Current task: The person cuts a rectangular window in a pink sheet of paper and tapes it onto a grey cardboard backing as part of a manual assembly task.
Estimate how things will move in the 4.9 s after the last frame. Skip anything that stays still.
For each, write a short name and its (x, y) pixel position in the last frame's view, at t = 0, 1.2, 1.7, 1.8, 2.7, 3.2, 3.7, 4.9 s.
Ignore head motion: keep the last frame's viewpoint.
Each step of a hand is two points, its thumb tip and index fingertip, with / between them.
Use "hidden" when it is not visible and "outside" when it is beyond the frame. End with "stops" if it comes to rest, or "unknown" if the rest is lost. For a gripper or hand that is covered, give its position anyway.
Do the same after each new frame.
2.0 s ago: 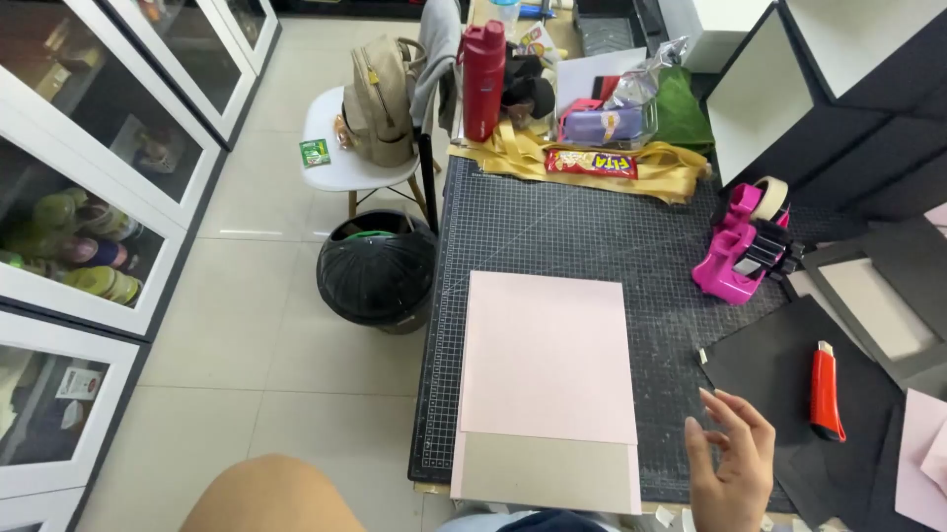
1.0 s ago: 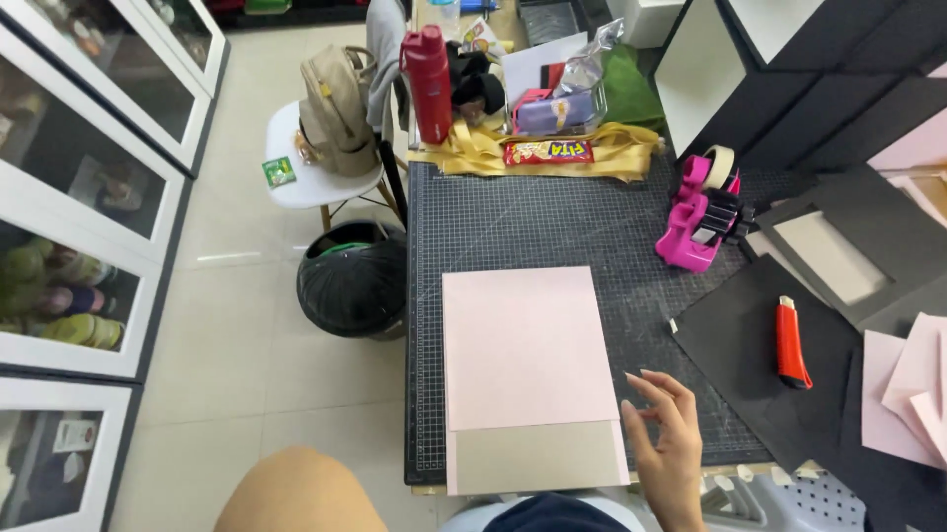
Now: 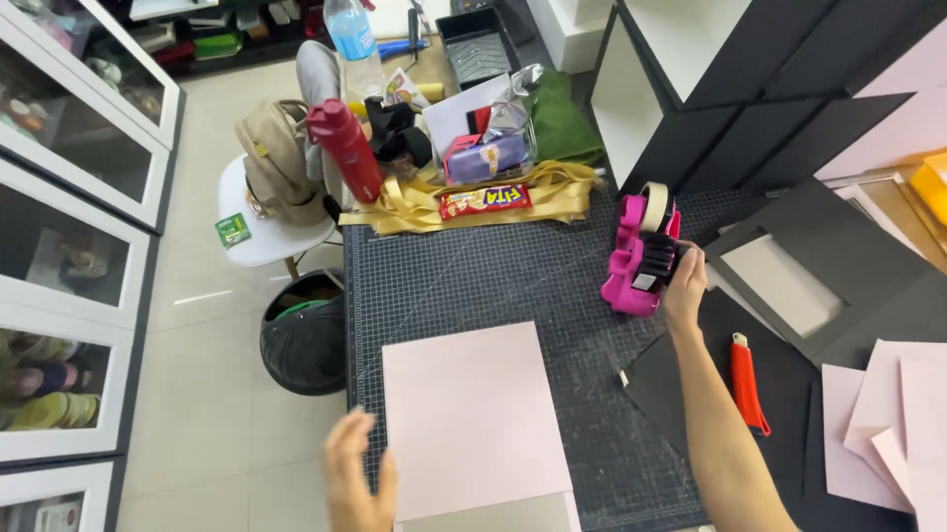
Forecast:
piece of masking tape: hidden (531, 329) (533, 326) (536, 325) (563, 315) (563, 307) (560, 306) (552, 308)
left hand: (402, 453)/(385, 420) (434, 410)/(417, 373) (430, 407)/(415, 369) (431, 407)/(416, 368) (434, 403)/(417, 364) (436, 402)/(419, 363) (435, 402)/(417, 363) (435, 373)/(433, 346)
right hand: (695, 249)/(680, 241) (529, 360)/(540, 331) (519, 370)/(536, 329) (521, 369)/(539, 329) (535, 337)/(568, 318) (538, 329)/(569, 310) (537, 328)/(564, 309) (537, 327)/(557, 310)

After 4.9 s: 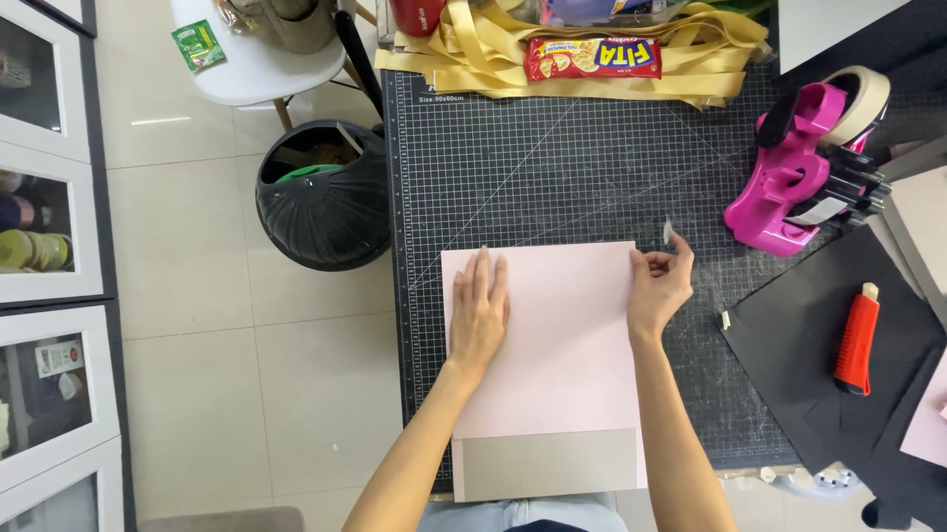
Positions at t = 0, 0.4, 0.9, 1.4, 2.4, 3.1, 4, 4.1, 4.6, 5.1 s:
piece of masking tape: (667, 232) (539, 247) (529, 244) stops
piece of masking tape: hidden hidden hidden hidden (809, 210) (547, 428) (545, 434) (544, 432) (537, 425) (537, 425)
left hand: (505, 292)/(505, 260) (505, 294)/(506, 260) (504, 295)/(505, 259) (505, 294)/(503, 262) (530, 303)/(501, 258) (529, 309)/(503, 263) (531, 310)/(504, 263) (532, 311)/(506, 264) (535, 312)/(509, 265) (588, 417)/(604, 386)
right hand: (640, 253)/(674, 237) (539, 245)/(539, 241) (537, 244)/(536, 242) (521, 247)/(546, 213) (813, 214)/(817, 222) (545, 430)/(552, 430) (538, 439)/(554, 398) (534, 436)/(552, 397) (571, 454)/(562, 395) (909, 189)/(881, 167)

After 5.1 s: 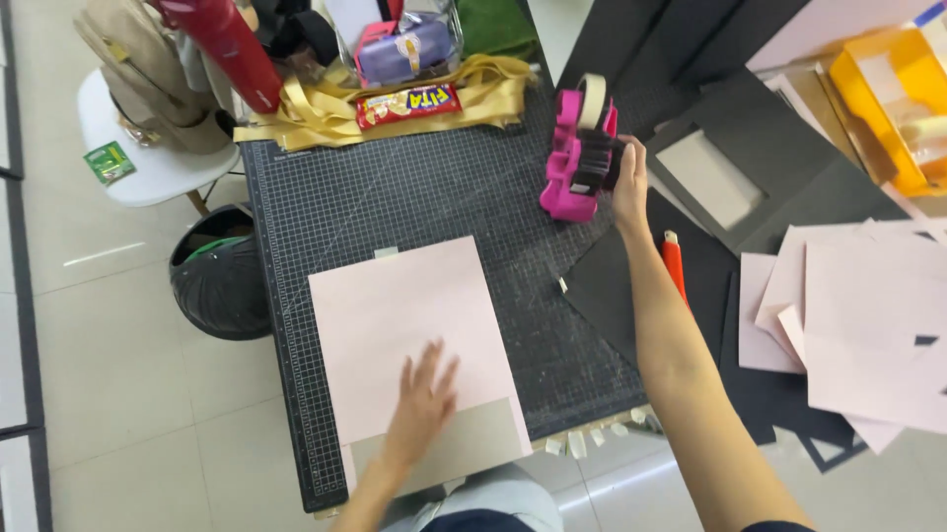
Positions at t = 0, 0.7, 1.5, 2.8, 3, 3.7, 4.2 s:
small piece of masking tape: hidden (592, 168) (451, 387) (510, 400) (508, 403) (512, 415) (512, 400)
left hand: (454, 392)/(457, 357) (466, 430)/(457, 393) (449, 393)/(446, 391) (491, 431)/(497, 412) (494, 432)/(492, 417) (492, 431)/(495, 411) (332, 454)/(332, 448)
right hand: (635, 148)/(620, 138) (599, 166)/(604, 167) (453, 390)/(443, 371) (507, 404)/(514, 404) (504, 403)/(514, 403) (501, 423)/(508, 373) (402, 420)/(391, 412)

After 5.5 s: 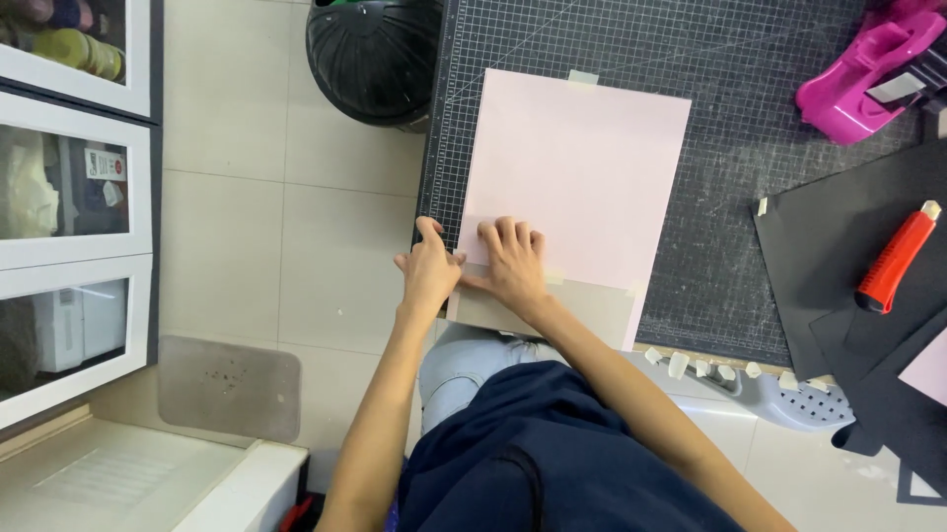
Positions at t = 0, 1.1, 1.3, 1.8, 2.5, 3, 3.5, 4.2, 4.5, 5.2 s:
small piece of masking tape: hidden hidden hidden hidden (643, 160) (560, 223) (531, 229) (489, 246) (515, 85) (485, 64)
left hand: (460, 257)/(441, 235) (465, 264)/(426, 231) (462, 265)/(431, 239) (451, 282)/(425, 242) (551, 250)/(532, 215) (572, 225)/(560, 230) (532, 222)/(531, 234) (443, 175)/(448, 184) (509, 143)/(504, 120) (516, 136)/(506, 117)
right hand: (458, 286)/(483, 236) (460, 278)/(484, 237) (462, 263)/(484, 237) (572, 193)/(572, 171) (657, 161)/(659, 153) (562, 233)/(565, 217) (532, 236)/(540, 237) (493, 241)/(492, 244) (512, 88)/(521, 84) (482, 71)/(491, 33)

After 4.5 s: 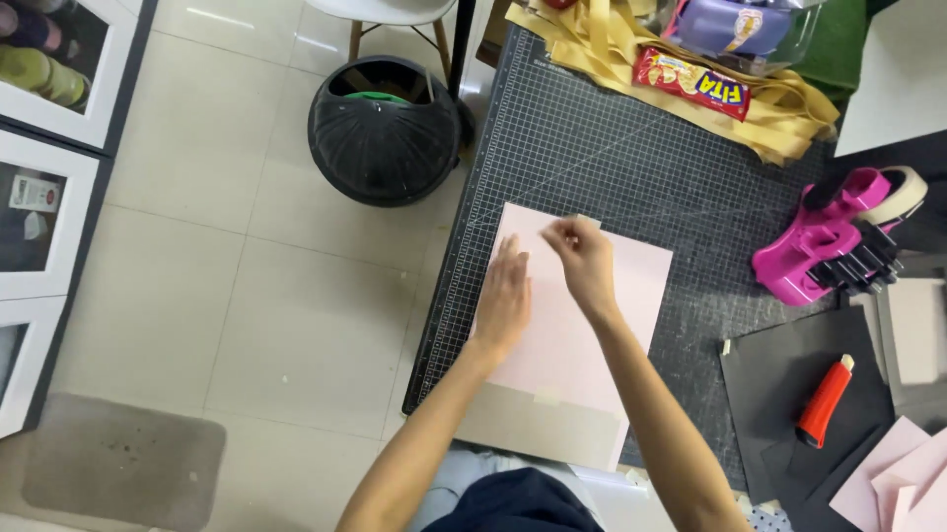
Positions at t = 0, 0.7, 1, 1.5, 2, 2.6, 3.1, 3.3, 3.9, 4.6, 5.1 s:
piece of masking tape: (546, 398) (546, 398) (546, 398) (546, 398) (546, 398) (546, 398) (546, 398) (546, 398) (546, 398) (546, 398) (541, 420)
small piece of masking tape: (619, 416) (619, 416) (619, 416) (619, 416) (619, 416) (619, 416) (619, 416) (619, 416) (619, 416) (619, 416) (619, 440)
small piece of masking tape: (543, 232) (511, 202) (510, 204) (518, 205) (518, 205) (518, 205) (518, 205) (518, 205) (518, 205) (518, 205) (516, 221)
small piece of masking tape: hidden hidden hidden (587, 255) (721, 269) (717, 258) (675, 252) (671, 251) (683, 250) (680, 255) (702, 272)
left hand: (528, 276)/(527, 257) (534, 270)/(528, 253) (536, 269)/(530, 252) (583, 303)/(590, 255) (671, 310)/(679, 273) (674, 302)/(671, 262) (676, 301)/(676, 265) (678, 301)/(677, 272) (679, 303)/(673, 273) (474, 305)/(468, 285) (485, 363)/(479, 342)
right hand: (540, 234)/(548, 231) (505, 205)/(520, 178) (510, 197)/(531, 160) (596, 256)/(590, 253) (717, 267)/(718, 259) (705, 253)/(713, 249) (672, 250)/(673, 250) (670, 251)/(673, 251) (666, 259)/(714, 219) (671, 336)/(676, 320) (638, 392)/(647, 364)

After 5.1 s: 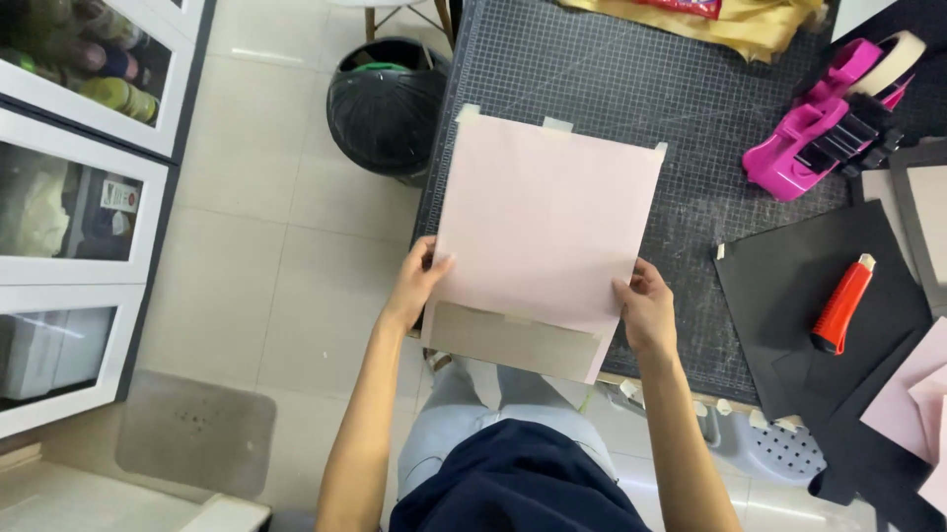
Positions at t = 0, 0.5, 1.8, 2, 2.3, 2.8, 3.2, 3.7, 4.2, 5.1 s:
pink paper with grey cardboard backing: (539, 248) (308, 266) (519, 238) (514, 241) stops
red utility knife: (842, 304) (842, 304) (829, 287) (791, 289) (652, 258) (588, 246) (588, 259) (597, 242) (583, 213) (586, 206)
piece of masking tape: (558, 127) (316, 127) (716, 275) (713, 276) stops
small piece of masking tape: (468, 114) (102, 113) (699, 352) (698, 350) stops
small piece of masking tape: (660, 149) (457, 150) (734, 184) (728, 185) stops
left hand: (454, 258)/(451, 243) (192, 358)/(192, 329) (569, 300)/(575, 260) (568, 243)/(578, 187) (566, 250)/(581, 171) (568, 248)/(581, 169) (568, 248)/(581, 169) (566, 251)/(582, 167) (557, 252)/(581, 169) (559, 256)/(581, 168)
right hand: (610, 282)/(620, 258) (499, 316)/(498, 291) (798, 284)/(857, 284) (800, 278)/(801, 278) (645, 258)/(665, 232) (567, 268)/(610, 225) (589, 268)/(589, 247) (595, 239)/(600, 235) (571, 236)/(587, 206) (576, 225)/(584, 191)

